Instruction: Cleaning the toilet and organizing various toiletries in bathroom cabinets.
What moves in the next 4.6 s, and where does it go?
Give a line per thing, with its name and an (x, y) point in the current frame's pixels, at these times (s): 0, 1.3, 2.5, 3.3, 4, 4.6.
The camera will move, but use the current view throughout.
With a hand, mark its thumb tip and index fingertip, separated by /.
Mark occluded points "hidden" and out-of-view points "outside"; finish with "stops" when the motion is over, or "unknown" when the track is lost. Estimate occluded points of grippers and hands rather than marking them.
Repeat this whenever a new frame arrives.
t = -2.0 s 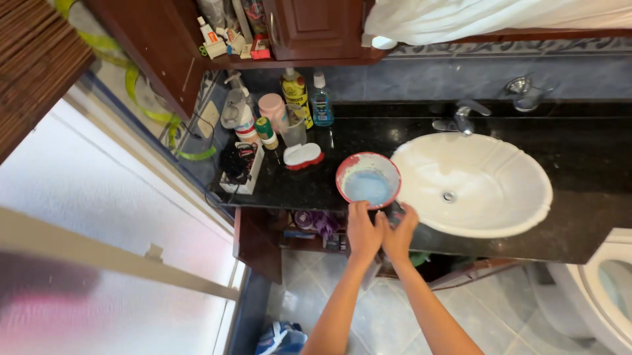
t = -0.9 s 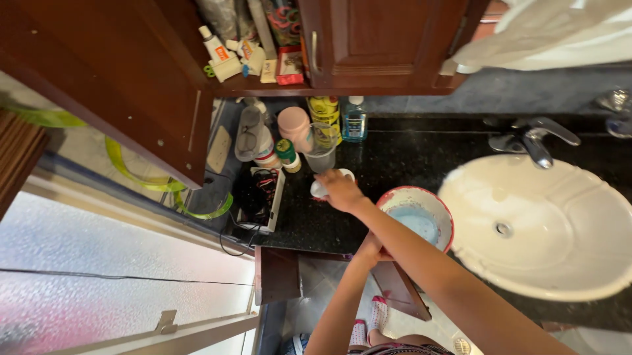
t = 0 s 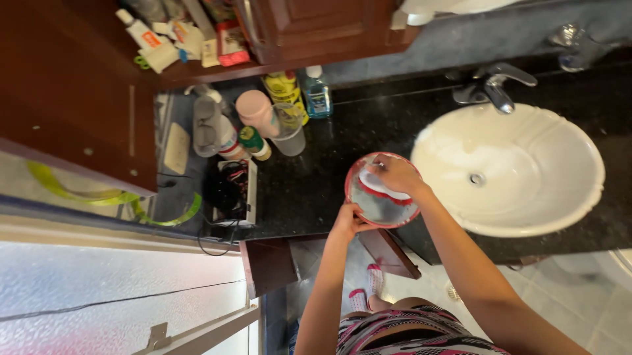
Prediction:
red-rimmed bowl: (382, 191) (378, 177) (358, 203) stops
translucent glasses case: (205, 126) (205, 126) (201, 129) (238, 182) (221, 194) (165, 237)
thin black cord loop: (216, 240) (216, 240) (216, 240) (216, 240) (203, 244) (198, 219)
left hand: (361, 209)/(363, 200) (315, 197)/(298, 187) (205, 142)/(206, 151) (244, 203)/(246, 196) (227, 231)/(217, 233) (217, 221)/(207, 211)
right hand: (367, 168)/(372, 165) (369, 171)/(395, 140) (284, 189)/(288, 166) (257, 180)/(260, 164) (233, 190)/(247, 167) (170, 202)/(161, 194)

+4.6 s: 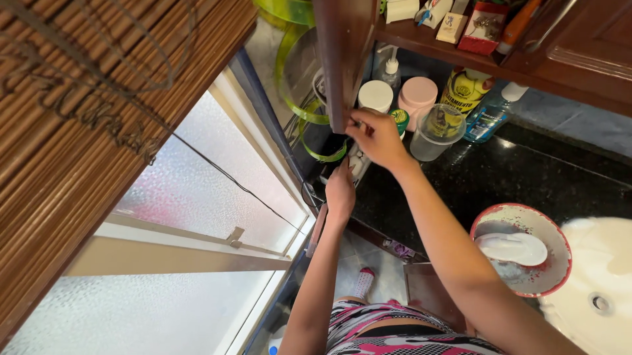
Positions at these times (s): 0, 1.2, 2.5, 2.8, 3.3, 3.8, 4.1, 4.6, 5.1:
translucent glasses case: (357, 161) (357, 161) (357, 161) (365, 147) (367, 144) (368, 138) (365, 139) (366, 149) (368, 150)
thin black cord loop: (341, 158) (348, 147) (311, 179) (312, 184) (363, 154) (365, 147) (352, 161) (352, 175) (363, 166)
black scrunchie: (332, 145) (332, 145) hidden hidden hidden hidden hidden hidden (340, 163)
left hand: (349, 171)/(347, 156) (301, 132)/(314, 142) (324, 172)/(300, 180) (320, 172)/(315, 176) (342, 156)/(340, 149) (358, 151)/(336, 148) (358, 164)/(339, 156) (356, 181)/(352, 183) (323, 173)/(327, 180)
right hand: (350, 127)/(348, 115) (384, 131)/(388, 133) (360, 157)/(361, 158) (363, 160)/(382, 156) (352, 172)/(376, 143) (373, 150)/(372, 147) (366, 156)/(369, 150) (369, 156)/(382, 153) (385, 157)/(383, 151)

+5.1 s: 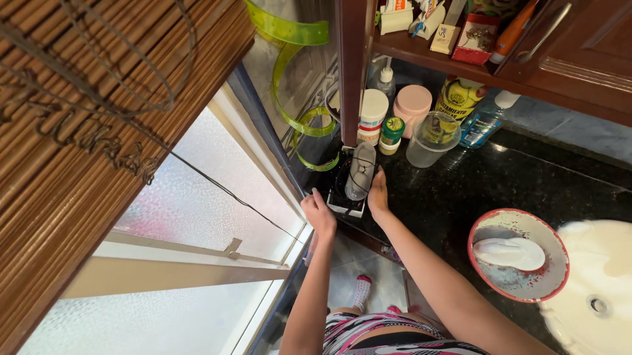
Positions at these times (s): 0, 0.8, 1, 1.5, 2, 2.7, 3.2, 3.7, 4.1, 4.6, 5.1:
translucent glasses case: (360, 171) (392, 195) (441, 209) outside outside hidden hidden hidden outside outside outside
small white box of hair accessories: (349, 191) (376, 216) (417, 226) outside outside hidden hidden hidden outside outside outside
thin black cord loop: (359, 178) (404, 205) (459, 220) outside hidden hidden hidden hidden hidden hidden hidden
black scrunchie: (336, 177) (361, 184) (401, 182) outside outside hidden hidden outside outside outside outside
left hand: (319, 190)/(323, 197) (361, 197)/(346, 194) (399, 201)/(379, 194) outside outside unknown
right hand: (380, 171)/(378, 164) (398, 201)/(395, 188) (441, 213)/(437, 196) outside outside unknown

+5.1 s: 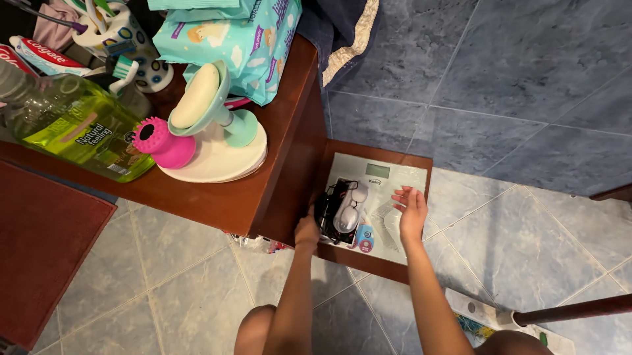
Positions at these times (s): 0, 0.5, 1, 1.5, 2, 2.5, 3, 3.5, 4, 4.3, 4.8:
translucent glasses case: (351, 207) (351, 207) (351, 207) (342, 208) (337, 206) (350, 199) (350, 199) hidden hidden hidden hidden
black scrunchie: (319, 207) (339, 193) (333, 194) (324, 202) (320, 196) (336, 181) (336, 181) hidden hidden hidden hidden
left hand: (312, 222)/(309, 207) (329, 204)/(325, 197) (323, 200)/(321, 201) (318, 209)/(315, 196) (313, 209)/(310, 194) (334, 187)/(332, 177) (565, 340)/(553, 314) unknown
right hand: (417, 189)/(406, 186) (374, 201)/(369, 203) (358, 209)/(359, 208) (340, 225)/(356, 209) (340, 226)/(351, 212) (381, 210)/(379, 207) (603, 336)/(602, 321) unknown

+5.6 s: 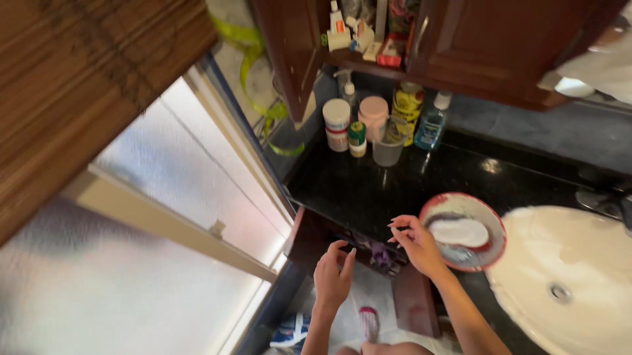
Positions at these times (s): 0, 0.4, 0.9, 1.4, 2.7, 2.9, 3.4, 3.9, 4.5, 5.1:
white jar with red-striped label: (337, 123) (337, 123) (325, 112) (323, 107) (322, 141) (323, 142) (318, 141) (324, 139) (327, 141) (336, 150)
small green-lidded jar: (357, 139) (357, 139) (357, 139) (357, 139) (350, 156) (348, 151) (348, 151) (348, 151) (348, 151) (363, 166)
pink jar: (373, 116) (373, 116) (373, 116) (373, 116) (373, 116) (373, 116) (354, 120) (350, 132) (354, 115) (354, 115)
left hand: (352, 250)/(345, 243) (334, 209)/(327, 203) (337, 142)/(316, 119) (337, 134)/(317, 110) (331, 163)/(325, 150) (330, 168)/(320, 151) (328, 165)/(315, 144) (333, 163)/(319, 139) (334, 170)/(323, 145) (347, 176)/(331, 151)
right hand: (394, 231)/(393, 222) (379, 200)/(379, 191) (369, 192)/(373, 185) (347, 179)/(358, 167) (344, 175)/(365, 158) (360, 172)/(370, 159) (345, 125)/(360, 95) (341, 134)/(361, 114) (372, 157)/(376, 155) (353, 180)/(367, 166)

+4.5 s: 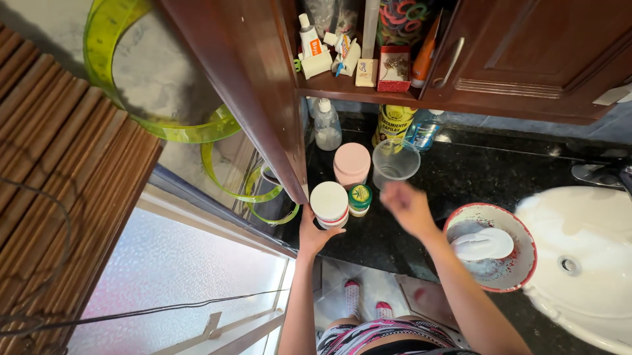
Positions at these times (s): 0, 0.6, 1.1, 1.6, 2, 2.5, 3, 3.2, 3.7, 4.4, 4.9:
white jar with red-striped label: (329, 204) (340, 207) (359, 216) (499, 254) outside outside outside outside outside outside outside
small green-lidded jar: (359, 199) (372, 205) (416, 212) (594, 298) outside outside outside outside outside outside outside
left hand: (344, 228)/(318, 195) (360, 226)/(329, 197) (375, 236)/(350, 207) (504, 287)/(493, 239) outside outside outside outside outside outside outside
right hand: (384, 197)/(386, 191) (362, 220)/(372, 197) (397, 229)/(408, 211) (538, 294)/(563, 281) outside outside outside outside outside outside outside

